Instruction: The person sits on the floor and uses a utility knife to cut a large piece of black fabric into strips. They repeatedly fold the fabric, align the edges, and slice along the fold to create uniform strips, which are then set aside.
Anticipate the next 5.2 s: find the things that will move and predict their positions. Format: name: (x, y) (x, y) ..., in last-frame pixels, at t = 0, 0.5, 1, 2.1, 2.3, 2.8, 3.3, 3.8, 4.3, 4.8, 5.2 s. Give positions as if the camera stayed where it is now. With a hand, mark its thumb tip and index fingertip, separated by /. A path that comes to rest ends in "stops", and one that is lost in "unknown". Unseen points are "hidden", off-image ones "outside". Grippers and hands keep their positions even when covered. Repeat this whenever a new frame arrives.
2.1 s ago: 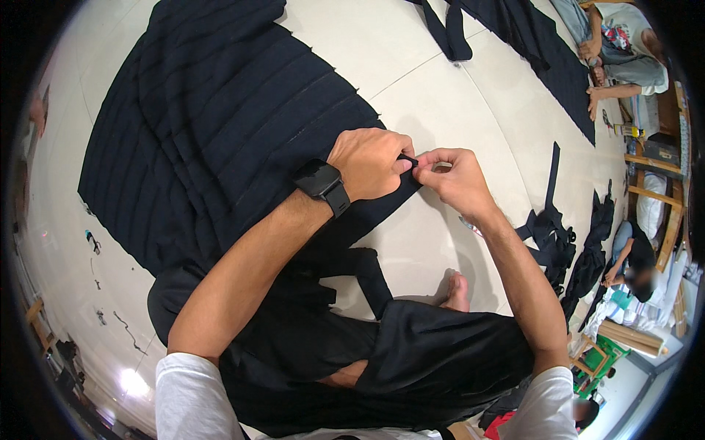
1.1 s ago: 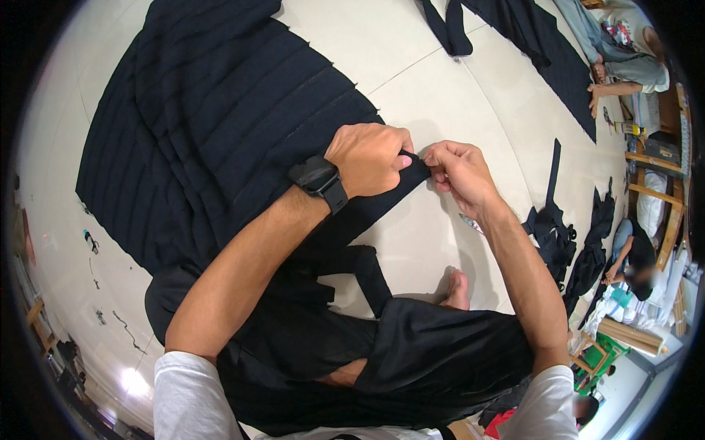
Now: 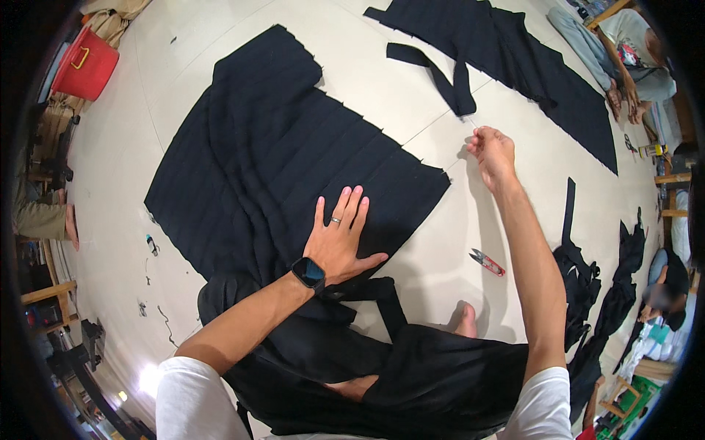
left hand: (383, 257)/(363, 198) (374, 268)/(349, 211) (374, 265)/(350, 204) (432, 237)/(439, 202) (432, 238)/(441, 203) (425, 224)/(435, 198) (427, 225)/(439, 199) (427, 225)/(440, 199) (424, 226)/(437, 199) (403, 248)/(396, 206) (400, 248)/(394, 207)
right hand: (480, 128)/(475, 130) (455, 169)/(465, 182) (513, 135)/(524, 142) (475, 159)/(488, 173) (502, 149)/(511, 160) (461, 159)/(474, 170) (459, 167)/(467, 181) (514, 129)/(512, 131) (473, 143)/(480, 146) (475, 152)/(476, 161) (494, 135)/(495, 140)

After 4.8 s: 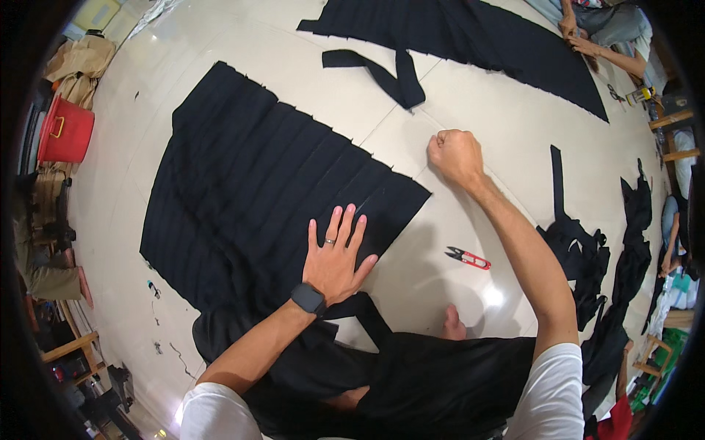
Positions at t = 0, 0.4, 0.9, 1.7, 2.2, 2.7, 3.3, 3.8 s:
thin black thread strands: hidden hidden (462, 152) (443, 158) (430, 162) (443, 159) hidden hidden
right hand: (436, 142)/(440, 151) (456, 119)/(459, 123) (504, 110)/(518, 134) (411, 142)/(421, 157) (448, 127)/(451, 132) (465, 126)/(471, 138) (394, 187)/(407, 199) (428, 148)/(431, 154)

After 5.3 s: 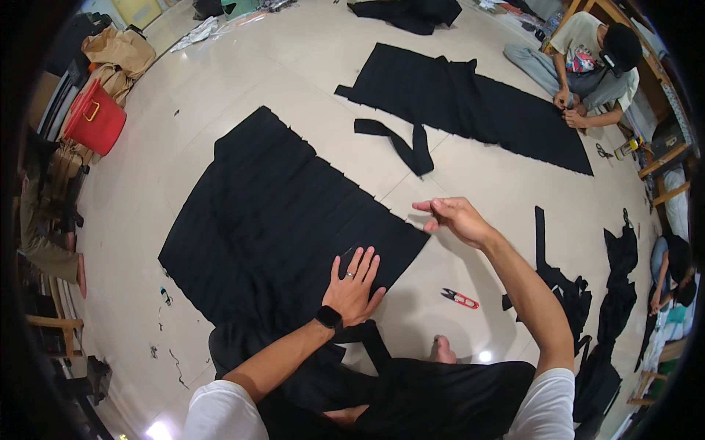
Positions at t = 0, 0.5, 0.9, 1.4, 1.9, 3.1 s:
right hand: (432, 216)/(427, 231) (419, 234)/(437, 235) (426, 222)/(444, 219) (444, 201)/(459, 199) (454, 187)/(471, 187) (414, 196)/(424, 200)

